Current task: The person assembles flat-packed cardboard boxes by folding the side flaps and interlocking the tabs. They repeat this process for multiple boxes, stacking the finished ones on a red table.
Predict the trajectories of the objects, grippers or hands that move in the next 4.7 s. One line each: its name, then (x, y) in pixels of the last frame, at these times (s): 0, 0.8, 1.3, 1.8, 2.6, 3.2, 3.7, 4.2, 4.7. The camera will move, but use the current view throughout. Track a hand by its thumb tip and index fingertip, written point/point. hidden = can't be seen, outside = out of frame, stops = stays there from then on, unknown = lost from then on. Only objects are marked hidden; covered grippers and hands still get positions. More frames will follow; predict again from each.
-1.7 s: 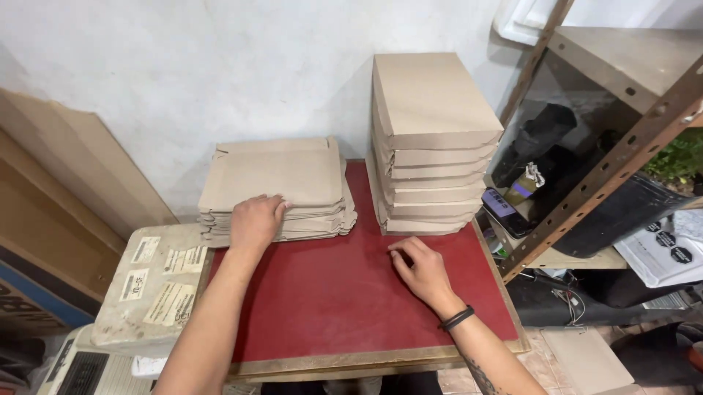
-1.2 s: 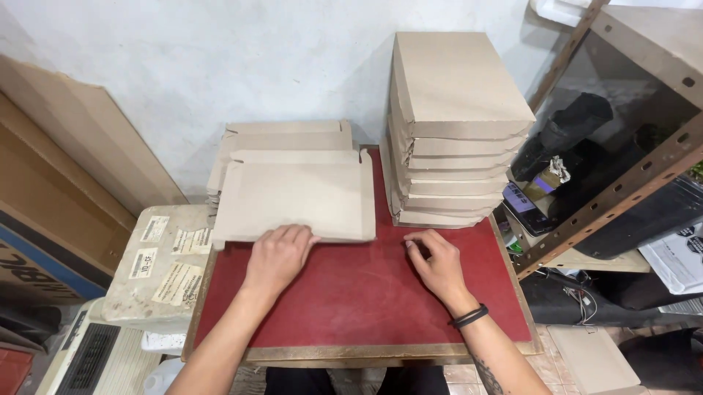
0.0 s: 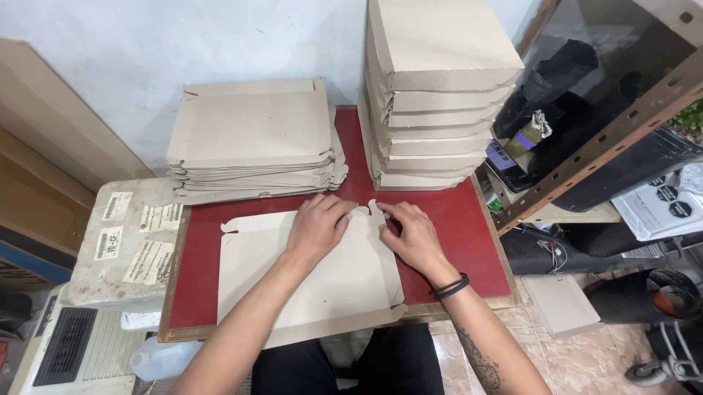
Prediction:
brown cardboard box blank: (309, 273) (308, 277) (306, 281) (301, 291) (327, 298) (328, 301) (325, 300) (287, 297) (303, 283)
left hand: (347, 218)/(352, 207) (349, 218)/(356, 216) (353, 228)/(341, 226) (353, 277)/(353, 267) (352, 221)/(357, 207) (349, 223)/(356, 217) (352, 221)/(352, 217) (353, 254)/(345, 246) (355, 243)/(354, 223)
right hand: (382, 230)/(379, 208) (376, 231)/(367, 215) (377, 231)/(369, 214) (372, 225)/(369, 227) (381, 221)/(378, 210) (381, 220)/(377, 214) (371, 220)/(367, 213) (381, 237)/(382, 240) (380, 225)/(374, 216)

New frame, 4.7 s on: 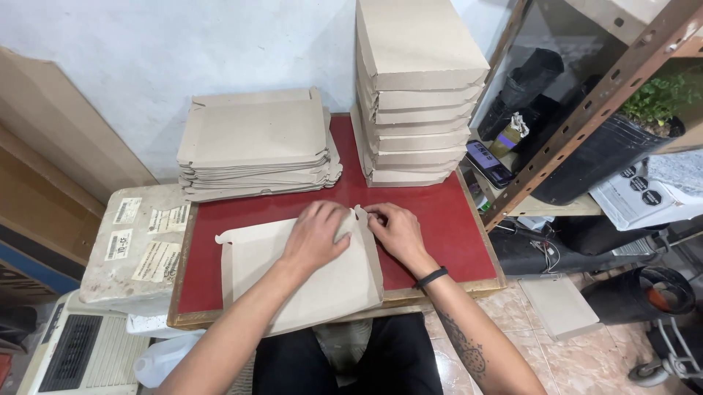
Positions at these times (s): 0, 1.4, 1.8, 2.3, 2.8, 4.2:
brown cardboard box blank: (302, 269) (302, 267) (303, 269) (316, 279) stops
left hand: (351, 237)/(349, 218) (342, 223)/(343, 215) (341, 222)/(334, 218) (336, 259)/(336, 248) (340, 261)/(349, 265) (340, 216)/(337, 195)
right hand: (372, 218)/(367, 211) (360, 213)/(353, 211) (362, 217)/(359, 212) (375, 225)/(375, 225) (357, 214)/(352, 204) (334, 277)/(334, 262)

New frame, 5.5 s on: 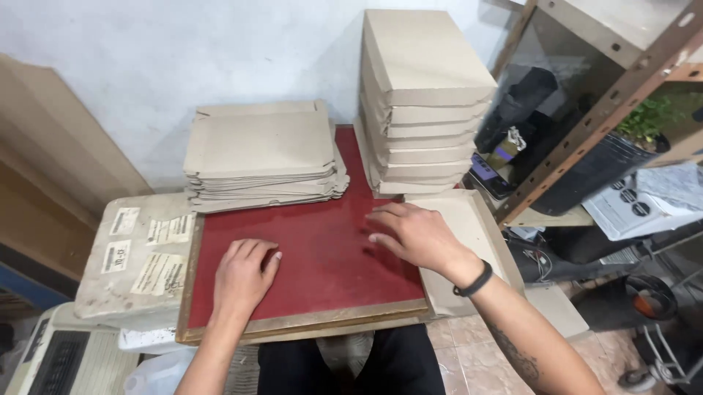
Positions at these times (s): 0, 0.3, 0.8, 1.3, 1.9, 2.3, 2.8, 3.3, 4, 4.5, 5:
brown cardboard box blank: (259, 139) (259, 139) (259, 138) (258, 136) (263, 163) (276, 235) (280, 274) (282, 278) (279, 282) (269, 276) (289, 292)
left hand: (277, 255)/(273, 248) (277, 258)/(278, 249) (279, 255)/(276, 251) (278, 256)/(275, 252) (275, 252)/(271, 252) (292, 231)/(290, 226) (317, 225)/(314, 209) (314, 228)/(319, 214) (316, 228)/(320, 216) (311, 231)/(301, 230) (327, 263)/(326, 261)
right hand: (371, 237)/(370, 217) (305, 182)/(302, 170) (296, 174)/(295, 167) (299, 174)/(296, 168) (308, 203)/(299, 193) (333, 273)/(324, 270) (345, 261)/(338, 255) (351, 218)/(342, 206) (337, 220)/(327, 212) (345, 241)/(345, 238) (334, 222)/(329, 215)

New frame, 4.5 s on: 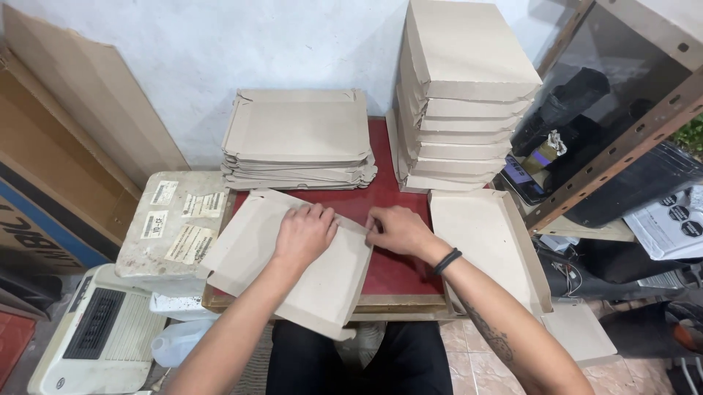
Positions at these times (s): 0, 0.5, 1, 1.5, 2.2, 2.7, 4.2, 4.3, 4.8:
brown cardboard box blank: (291, 261) (309, 279) (308, 275) (309, 279) (297, 275) (291, 281) (306, 270) (306, 270) (306, 263)
left hand: (335, 221)/(326, 220) (348, 254)/(347, 252) (338, 213)/(341, 198) (334, 215)/(340, 209) (336, 213)/(334, 209) (338, 238)/(334, 229) (342, 224)/(344, 213) (341, 224)/(344, 212) (346, 231)/(335, 220)
right hand: (368, 235)/(368, 231) (358, 215)/(354, 207) (364, 212)/(360, 202) (362, 208)/(357, 204) (356, 214)/(356, 211) (362, 224)/(361, 219) (361, 215)/(353, 213) (359, 215)/(352, 211) (372, 222)/(374, 223)

